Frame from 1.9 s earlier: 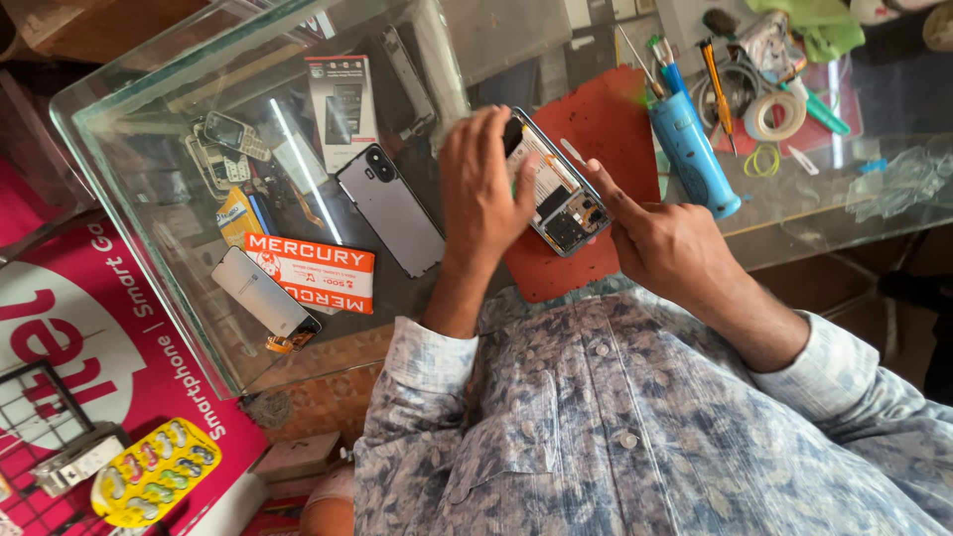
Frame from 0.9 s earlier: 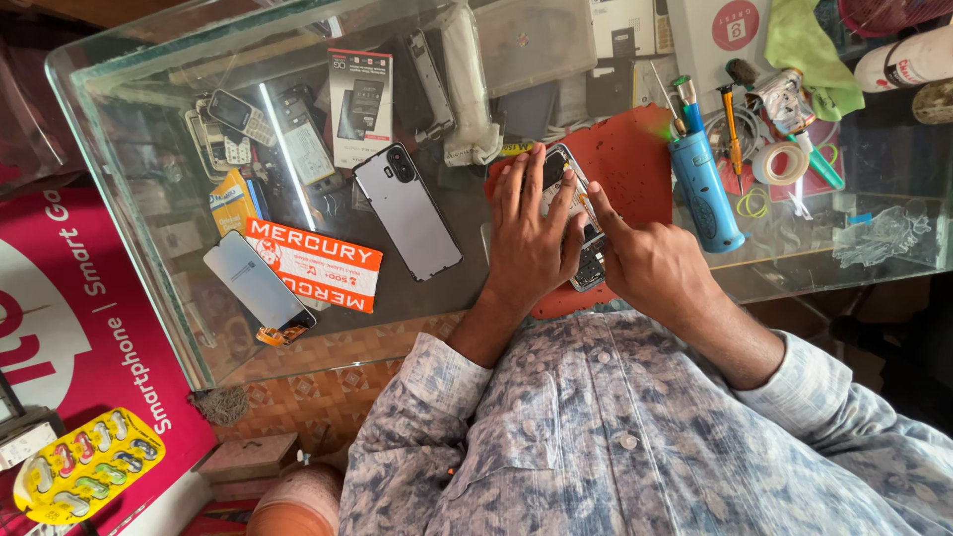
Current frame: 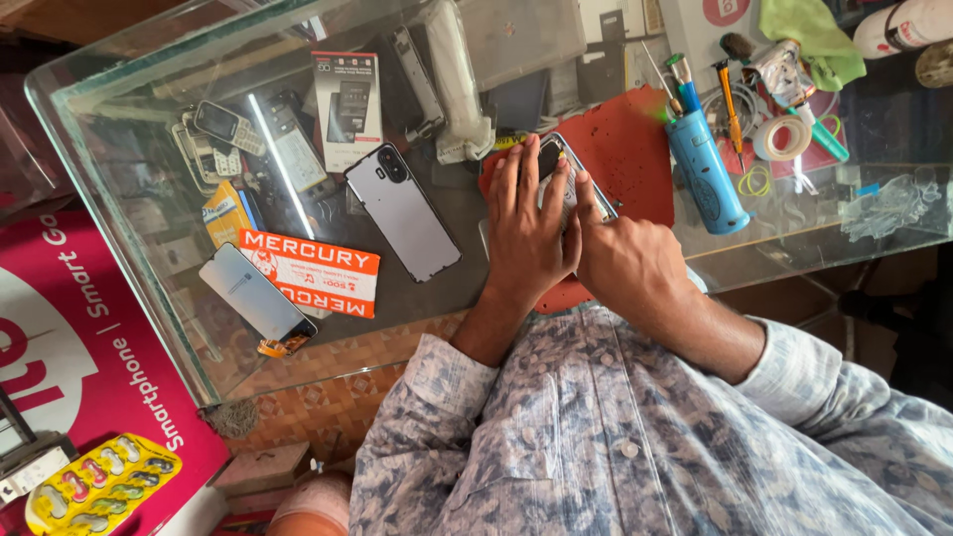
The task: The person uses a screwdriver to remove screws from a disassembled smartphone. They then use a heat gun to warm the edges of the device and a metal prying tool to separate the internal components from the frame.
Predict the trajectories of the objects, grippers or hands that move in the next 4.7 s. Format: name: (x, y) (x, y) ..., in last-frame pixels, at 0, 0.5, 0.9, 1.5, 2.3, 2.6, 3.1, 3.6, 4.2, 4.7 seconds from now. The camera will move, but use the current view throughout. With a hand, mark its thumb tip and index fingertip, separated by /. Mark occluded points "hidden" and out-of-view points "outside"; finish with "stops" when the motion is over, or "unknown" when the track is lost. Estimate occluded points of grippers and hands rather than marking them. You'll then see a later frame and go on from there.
right hand: (582, 233)/(591, 172) (583, 237)/(594, 169) (585, 229)/(594, 159) (584, 230)/(588, 160) (587, 230)/(590, 162) (588, 228)/(589, 161) (589, 230)/(587, 162) (592, 223)/(587, 159) (621, 217)/(588, 155) (611, 226)/(591, 164)

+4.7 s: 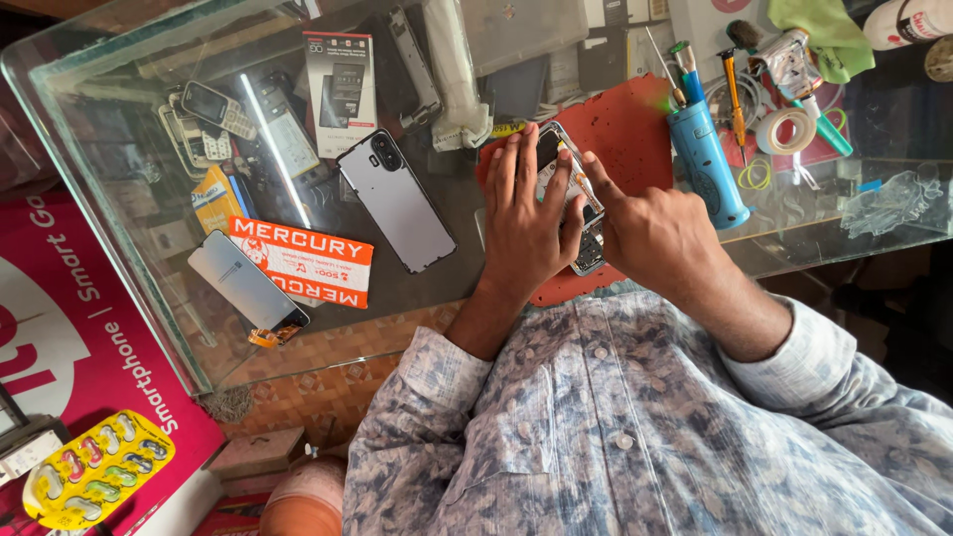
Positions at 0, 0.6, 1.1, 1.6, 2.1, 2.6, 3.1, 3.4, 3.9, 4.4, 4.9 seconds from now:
disassembled smartphone: (570, 197) (572, 204) (565, 206) (565, 211) (570, 189) (572, 173) stops
metal prying tool: (579, 153) (575, 149) (569, 146) (586, 131) (635, 146) (623, 142) (627, 144) (626, 143) (629, 142) (626, 148) (618, 148)
left hand: (581, 198)/(565, 151) (578, 200)/(565, 155) (575, 200)/(559, 158) (562, 196)/(546, 153) (530, 91)/(531, 107) (544, 81)/(536, 94) (523, 48)/(515, 56) (548, 76)/(542, 73) (545, 79)/(534, 94) (535, 69)/(532, 81) (553, 95)/(546, 93)
right hand: (611, 215)/(592, 151) (584, 212)/(583, 149) (592, 205)/(577, 147) (624, 201)/(596, 142) (667, 201)/(645, 148) (658, 198)/(633, 143) (663, 200)/(640, 144) (661, 198)/(639, 143) (664, 198)/(639, 141) (659, 203)/(638, 149) (652, 204)/(630, 148)

